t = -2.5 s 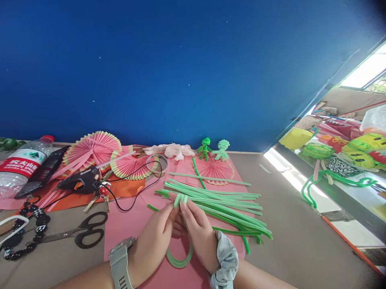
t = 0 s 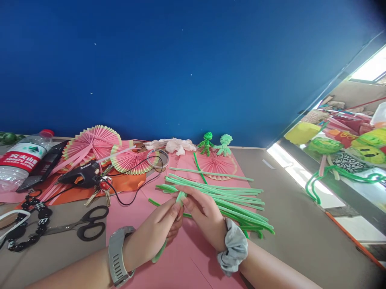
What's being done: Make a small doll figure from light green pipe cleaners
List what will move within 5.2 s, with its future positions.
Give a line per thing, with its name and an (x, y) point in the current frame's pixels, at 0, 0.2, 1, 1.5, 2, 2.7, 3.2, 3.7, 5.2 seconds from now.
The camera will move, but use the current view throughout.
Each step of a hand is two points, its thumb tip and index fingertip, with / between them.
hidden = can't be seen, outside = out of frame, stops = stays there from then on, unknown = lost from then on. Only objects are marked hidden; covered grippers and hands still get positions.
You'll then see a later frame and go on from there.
right hand: (184, 198)/(176, 186) (183, 197)/(178, 189) (184, 195)/(182, 195) (188, 195)/(184, 199) (189, 192)/(190, 201) (185, 192)/(188, 201) (186, 194)/(181, 198) (183, 193)/(187, 204) (189, 198)/(182, 190)

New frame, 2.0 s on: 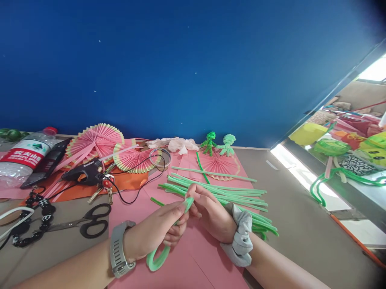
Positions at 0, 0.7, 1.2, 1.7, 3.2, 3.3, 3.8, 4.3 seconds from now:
light green pipe cleaner piece: (183, 211) (180, 214) (178, 214) (179, 209) (181, 210) (183, 211) (189, 216) (190, 219)
left hand: (186, 205)/(188, 223) (188, 205)/(186, 222) (182, 203)/(178, 221) (184, 206)/(188, 215) (183, 202)/(187, 220) (184, 203)/(188, 222) (189, 212)/(190, 233) (191, 218)/(191, 237)
right hand: (192, 192)/(193, 202) (189, 192)/(191, 201) (190, 194)/(185, 198) (187, 193)/(191, 204) (193, 199)/(185, 191) (194, 197)/(187, 187) (199, 188)/(190, 200) (191, 193)/(186, 209)

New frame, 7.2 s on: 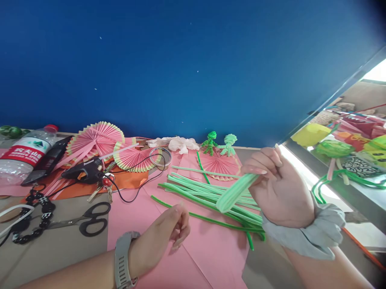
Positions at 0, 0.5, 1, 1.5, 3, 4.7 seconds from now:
light green pipe cleaner piece: (238, 189) (201, 207) (203, 209) (201, 205) (200, 187) (192, 199)
left hand: (181, 206)/(185, 230) (192, 223)/(188, 224) (192, 227)/(189, 235) (184, 220)/(179, 225) (186, 201)/(186, 202) unknown
right hand: (268, 147)/(282, 164) (232, 167)/(228, 183) (240, 169)/(234, 189) (235, 167)/(230, 185) (204, 178)/(201, 180) (196, 189)/(196, 190)

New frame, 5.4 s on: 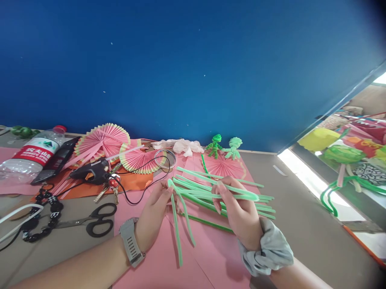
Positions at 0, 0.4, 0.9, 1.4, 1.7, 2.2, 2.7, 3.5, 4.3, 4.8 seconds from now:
light green pipe cleaner piece: (232, 193) (212, 201) (197, 210) (187, 230) (195, 228) (213, 214) (220, 234) (193, 208) (195, 206) (194, 211)
left hand: (173, 188)/(175, 191) (177, 188)/(176, 183) (183, 195)/(188, 207) (193, 207)/(201, 227) (194, 215)/(199, 244) (202, 227)/(198, 244) (217, 254)/(212, 263) (188, 207)/(193, 223) (193, 213)/(200, 227) (198, 213)/(203, 226)
right hand: (218, 184)/(217, 194) (207, 202)/(208, 205) (193, 213)/(187, 187) (203, 198)/(182, 192) (207, 185)/(198, 200) (233, 167)/(233, 174) (252, 162)/(258, 170) (213, 182)/(203, 179) (195, 191)/(197, 204) (195, 190)/(203, 208)

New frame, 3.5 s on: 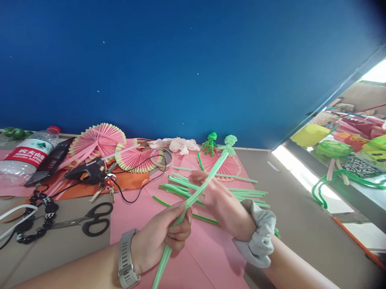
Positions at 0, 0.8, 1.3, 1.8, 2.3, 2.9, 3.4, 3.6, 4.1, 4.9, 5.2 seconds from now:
light green pipe cleaner piece: (188, 205) (191, 203) (189, 207) (187, 203) (185, 199) (183, 195) (183, 196) (184, 198) (183, 196) (185, 208) (188, 209)
left hand: (184, 204)/(188, 218) (188, 209)/(195, 223) (192, 209)/(198, 222) (186, 201)/(191, 213) (182, 198)/(187, 211) (179, 195)/(182, 208) (178, 197)/(180, 209) (179, 197)/(178, 210) (179, 197)/(181, 208) (174, 203)/(177, 218) (166, 213)/(184, 219)
right hand: (207, 178)/(197, 176) (190, 188)/(192, 200) (190, 187)/(198, 204) (189, 190)/(188, 196) (187, 192)/(189, 200) (189, 194)/(189, 195) (195, 199)/(188, 195) (193, 200)/(190, 199) (190, 203)/(186, 205) (189, 200)/(190, 215) (190, 204)/(193, 219)

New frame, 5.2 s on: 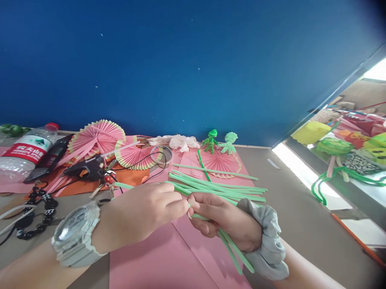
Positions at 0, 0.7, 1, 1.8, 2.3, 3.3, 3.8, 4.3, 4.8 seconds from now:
light green pipe cleaner piece: (189, 206) (186, 197) (192, 199) (192, 192) (192, 195) (187, 190) (190, 194) (190, 194) (188, 210)
left hand: (167, 209)/(184, 216) (184, 190)/(182, 207) (188, 197)/(184, 213) (189, 198)/(192, 206) (188, 199)/(190, 208) (183, 192)/(186, 202) (182, 194)/(185, 207) (187, 198)/(184, 215) (190, 211)/(194, 239)
right hand: (191, 200)/(194, 215) (195, 204)/(187, 197) (196, 202)/(197, 209) (198, 191)/(198, 192) (199, 196)/(197, 198) (198, 194)/(192, 189) (202, 188)/(199, 197) (201, 197)/(197, 196) (201, 208)/(196, 210)

